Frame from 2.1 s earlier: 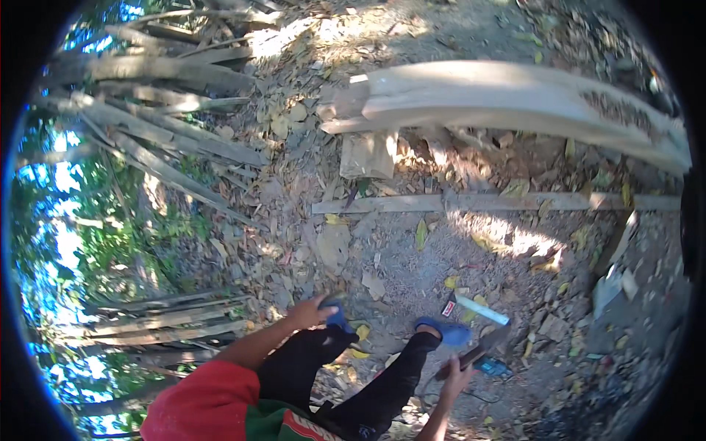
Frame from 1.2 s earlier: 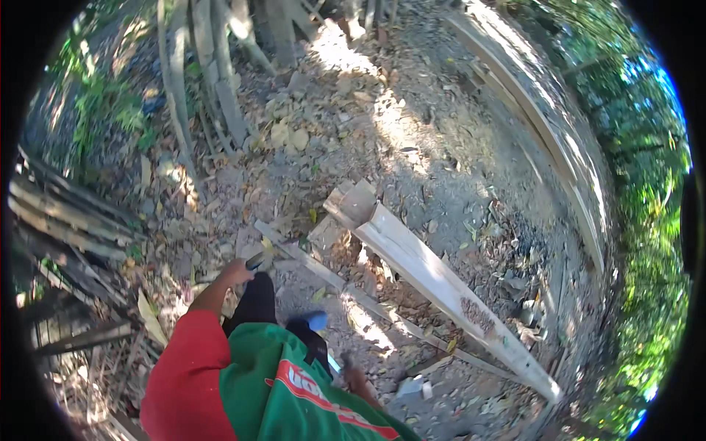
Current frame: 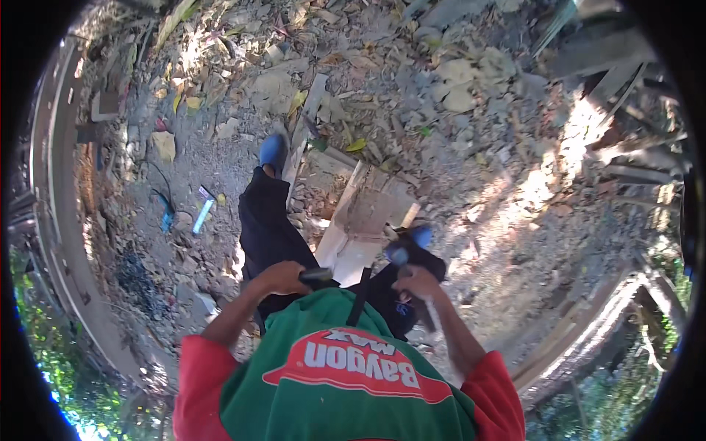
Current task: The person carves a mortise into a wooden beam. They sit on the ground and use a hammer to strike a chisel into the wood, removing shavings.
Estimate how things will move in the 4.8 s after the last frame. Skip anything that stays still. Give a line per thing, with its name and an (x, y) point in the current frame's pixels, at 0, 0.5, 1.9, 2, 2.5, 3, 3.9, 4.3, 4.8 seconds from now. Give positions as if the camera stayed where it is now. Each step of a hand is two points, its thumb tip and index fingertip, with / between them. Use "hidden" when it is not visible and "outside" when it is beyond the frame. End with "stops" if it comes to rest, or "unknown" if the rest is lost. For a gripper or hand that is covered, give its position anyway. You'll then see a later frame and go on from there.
wide chisel with dark green-yellow handle: (303, 277) (292, 240) (375, 230) (417, 227) (429, 285) (428, 276) (307, 252) (321, 233) (375, 215)
steel-headed hammer with wooden handle: (410, 278) (399, 284) (348, 288) (348, 288) (348, 288) (348, 288) (349, 279) stops
left hand: (309, 295)/(300, 286) (315, 242)/(304, 237) (380, 233)/(385, 221) (403, 233)/(408, 215) (385, 232)/(401, 221) (363, 225)/(376, 210) (296, 231)/(301, 237) (312, 219)/(331, 211) (386, 227)/(384, 216)
right hand: (396, 286)/(399, 282) (393, 270)/(395, 270) (368, 247)/(379, 233) (393, 245)/(396, 236) (422, 285)/(421, 290) (421, 274)/(420, 279) (341, 282)/(355, 276) (339, 277)/(352, 269) (341, 282)/(352, 275)

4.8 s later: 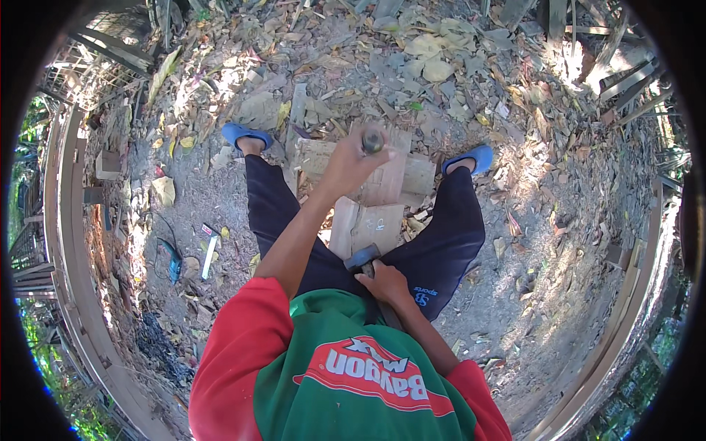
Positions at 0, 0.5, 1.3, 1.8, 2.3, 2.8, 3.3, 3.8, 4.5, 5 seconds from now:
wide chisel with dark green-yellow handle: (371, 144) (345, 152) (369, 150) (378, 151) (386, 147) (379, 144) (382, 146) (382, 146) (397, 147) (377, 144)
steel-headed hammer with wooden handle: (370, 273) (423, 229) (376, 263) (361, 274) (360, 273) (359, 274) (359, 274) (359, 275) (499, 204) (406, 169)
left hand: (388, 155)/(382, 144) (354, 162)/(353, 147) (372, 160)/(376, 147) (380, 165)/(389, 156) (389, 162)/(396, 154) (383, 157)/(389, 149) (385, 159)/(393, 152) (387, 160)/(394, 153) (400, 163)/(405, 153) (381, 142)/(390, 123)
right hand: (362, 276)/(376, 268) (346, 323)/(293, 352) (356, 262)/(360, 263) (354, 282)/(371, 271) (354, 282)/(371, 271) (356, 285)/(370, 271) (355, 285)/(369, 271) (357, 286)/(369, 273) (467, 207)/(474, 197) (396, 186)/(406, 167)

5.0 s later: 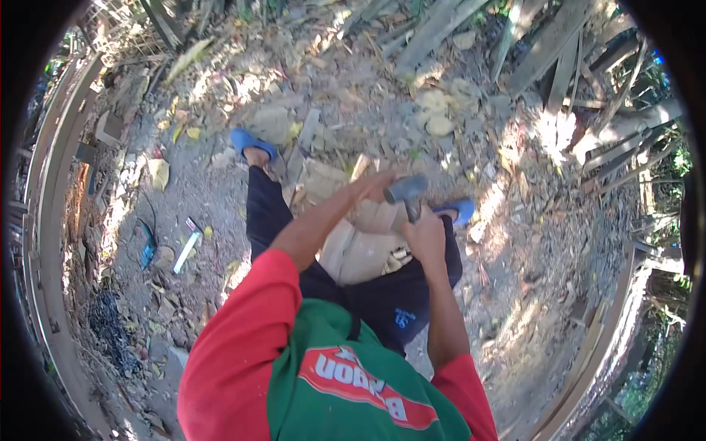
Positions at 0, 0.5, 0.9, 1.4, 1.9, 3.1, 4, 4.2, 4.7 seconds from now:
wide chisel with dark green-yellow handle: (395, 182) (412, 193) (410, 192) (413, 222) (400, 225) (402, 214) (404, 186) (394, 190) (380, 166)
steel-headed hammer with wooden handle: (413, 209) (673, 240) (441, 250) (374, 289) (374, 297) (473, 259) (654, 211) (417, 205) (371, 285)
left hand: (399, 181)/(410, 168) (423, 211)/(422, 200) (416, 216)/(416, 199) (427, 237)/(426, 224) (410, 242)/(413, 231) (415, 227)/(414, 217) (418, 202)/(417, 184) (412, 193)/(418, 178) (401, 157)/(391, 158)

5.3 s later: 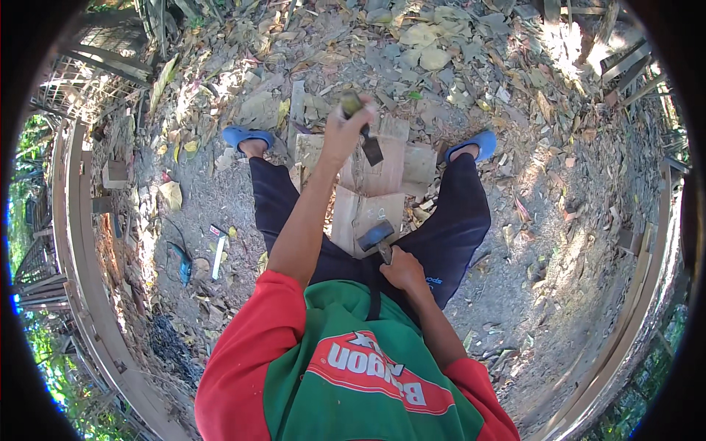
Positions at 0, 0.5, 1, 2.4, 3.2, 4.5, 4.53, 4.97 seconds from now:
wide chisel with dark green-yellow handle: (361, 127) (366, 140) (370, 144) (393, 150) (397, 145) (371, 123) (371, 125) (373, 148)
steel-headed hammer with wooden handle: (384, 250) (382, 250) (382, 249) (426, 160) (525, 227) (388, 250) (385, 252) (381, 256)
left hand: (375, 109)/(367, 102) (383, 132)/(376, 135) (389, 136)/(381, 138) (421, 155)/(412, 140) (414, 155)/(408, 149) (392, 106)/(382, 107) (390, 109)/(380, 110) (393, 148)/(384, 147)
right hand: (383, 267)/(395, 256) (382, 268)/(393, 257) (382, 269)/(393, 257) (418, 185)/(428, 181) (500, 224)/(509, 230) (391, 266)/(400, 256) (389, 268)/(398, 258) (385, 273)/(395, 262)

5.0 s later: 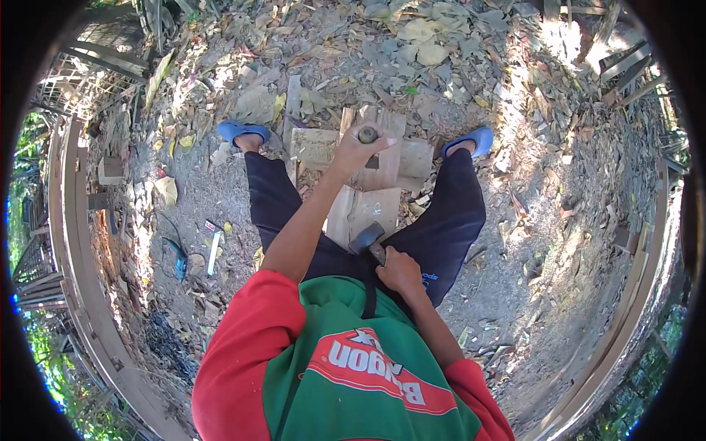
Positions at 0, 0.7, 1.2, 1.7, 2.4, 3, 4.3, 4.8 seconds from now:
wide chisel with dark green-yellow handle: (368, 142) (372, 145) (383, 149) (390, 149) (396, 150) (382, 143) (299, 134) (327, 128)
steel-headed hammer with wooden handle: (376, 250) (375, 250) (420, 228) hidden (391, 239) (388, 241) (398, 241) (384, 251)
left hand: (390, 142)/(380, 141) (396, 150)/(384, 149) (403, 161)/(397, 153) (407, 162)/(403, 142) (413, 171)/(407, 159) (400, 154)/(393, 142) (307, 118)/(303, 122) (338, 115)/(335, 112)
right hand: (380, 268)/(391, 257) (380, 268)/(390, 257) (406, 240)/(411, 237) unknown

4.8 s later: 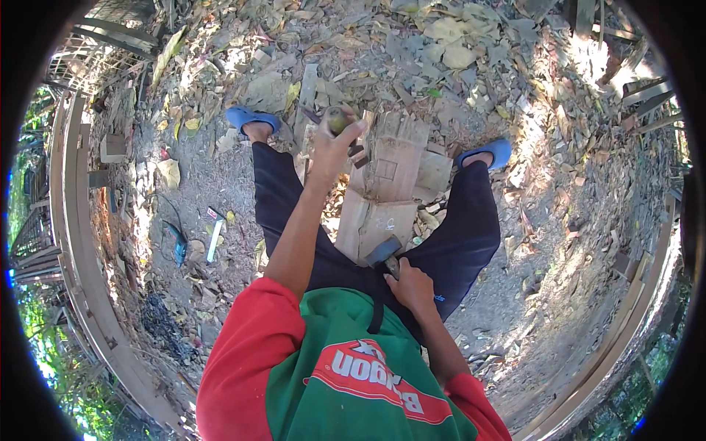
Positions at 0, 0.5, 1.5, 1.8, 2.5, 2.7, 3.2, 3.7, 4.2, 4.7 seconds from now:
wide chisel with dark green-yellow handle: (346, 136) (348, 134) (406, 142) (414, 141) (416, 136) (419, 136) (410, 141) (398, 149) (398, 137) (400, 136)
steel-headed hammer with wooden handle: (392, 263) (391, 262) (391, 261) (442, 243) (463, 157) (668, 159) (448, 195) (396, 253) stops
left hand: (359, 123)/(356, 118) (359, 125)/(356, 114) (430, 153)/(417, 148) (436, 151)/(425, 135) (435, 144)/(432, 128) (444, 140)/(436, 126) (426, 156)/(424, 141) (418, 146)/(409, 145) stops
right hand: (388, 277)/(404, 269) (387, 276)/(404, 268) (387, 276)/(403, 267) (427, 252)/(433, 240) (453, 166)/(466, 154) (655, 140)/(654, 150) (437, 202)/(443, 191) (394, 271)/(405, 261) stops

